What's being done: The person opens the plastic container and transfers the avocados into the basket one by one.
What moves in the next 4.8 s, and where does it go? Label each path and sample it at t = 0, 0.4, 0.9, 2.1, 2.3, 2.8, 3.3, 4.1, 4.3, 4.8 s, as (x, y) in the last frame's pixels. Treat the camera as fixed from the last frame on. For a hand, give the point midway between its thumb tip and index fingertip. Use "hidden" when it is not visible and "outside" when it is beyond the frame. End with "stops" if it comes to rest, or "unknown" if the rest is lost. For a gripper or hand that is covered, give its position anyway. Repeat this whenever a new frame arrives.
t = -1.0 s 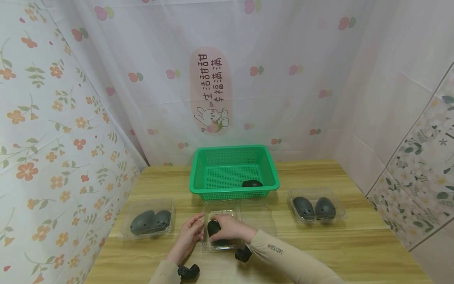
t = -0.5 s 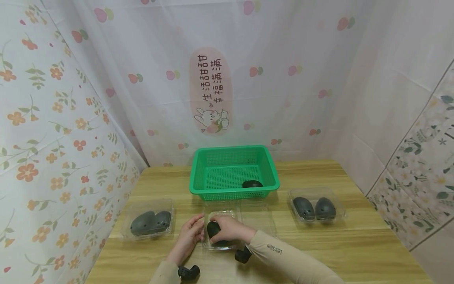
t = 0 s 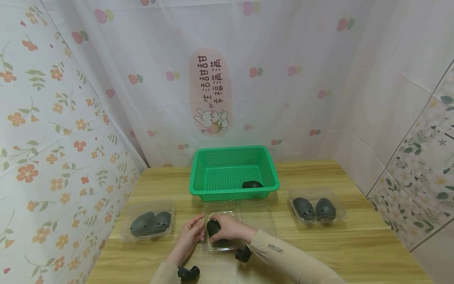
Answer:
dark avocado: (215, 230) (216, 227) (220, 221) (224, 214) (225, 211) (226, 206) (230, 198) (235, 193) (235, 192) (237, 188)
right hand: (212, 231) (213, 226) (217, 221) (219, 211) (219, 209) (221, 204) (225, 196) (229, 191) (230, 189) (232, 186)

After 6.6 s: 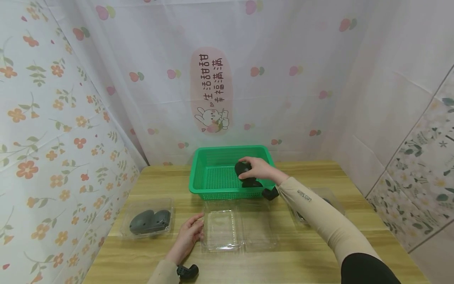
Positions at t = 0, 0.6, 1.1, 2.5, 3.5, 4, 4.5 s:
dark avocado: (245, 171) (248, 168) (250, 171) (243, 177) (239, 180) stops
right hand: (241, 169) (245, 165) (247, 170) (240, 177) (236, 179) stops

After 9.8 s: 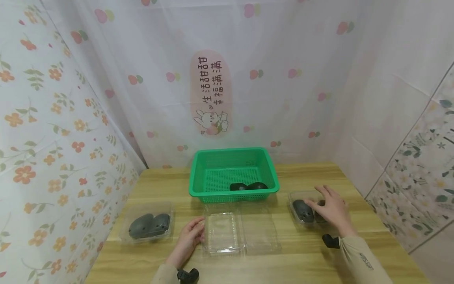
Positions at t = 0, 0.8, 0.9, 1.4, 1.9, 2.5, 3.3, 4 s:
clear plastic clamshell container: (240, 230) (240, 230) (240, 230) (242, 230) (242, 228) (236, 224) (192, 190) (144, 172)
left hand: (206, 222) (207, 222) (206, 223) (208, 226) (208, 229) (200, 218) (157, 195) (131, 179)
right hand: (313, 194) (311, 203) stops

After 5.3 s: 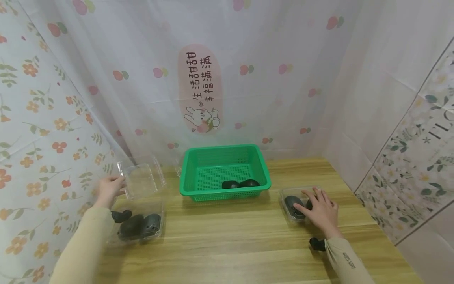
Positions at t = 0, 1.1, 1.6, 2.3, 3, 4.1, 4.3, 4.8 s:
clear plastic container with two avocados: (306, 206) (306, 206) (306, 206) (304, 206) (296, 210) (286, 216) (285, 217) (281, 217)

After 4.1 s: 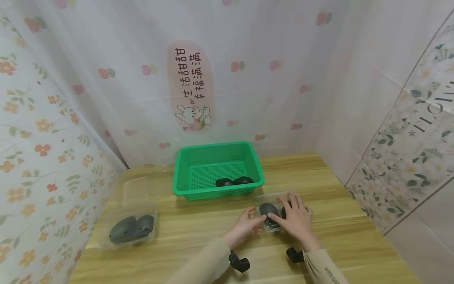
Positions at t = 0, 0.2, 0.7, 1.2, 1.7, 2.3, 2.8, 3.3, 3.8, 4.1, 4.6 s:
clear plastic container with two avocados: (279, 211) (278, 213) (275, 213) (267, 215) (256, 216) (243, 217) (232, 218) (225, 219) stops
left hand: (263, 213) (263, 212) (259, 212) (250, 213) (238, 213) (225, 214) (213, 215) (205, 217) stops
right hand: (276, 206) (275, 207) (272, 209) (267, 211) (257, 215) (244, 221) (235, 223) (227, 225) (227, 225) (222, 226) (211, 231)

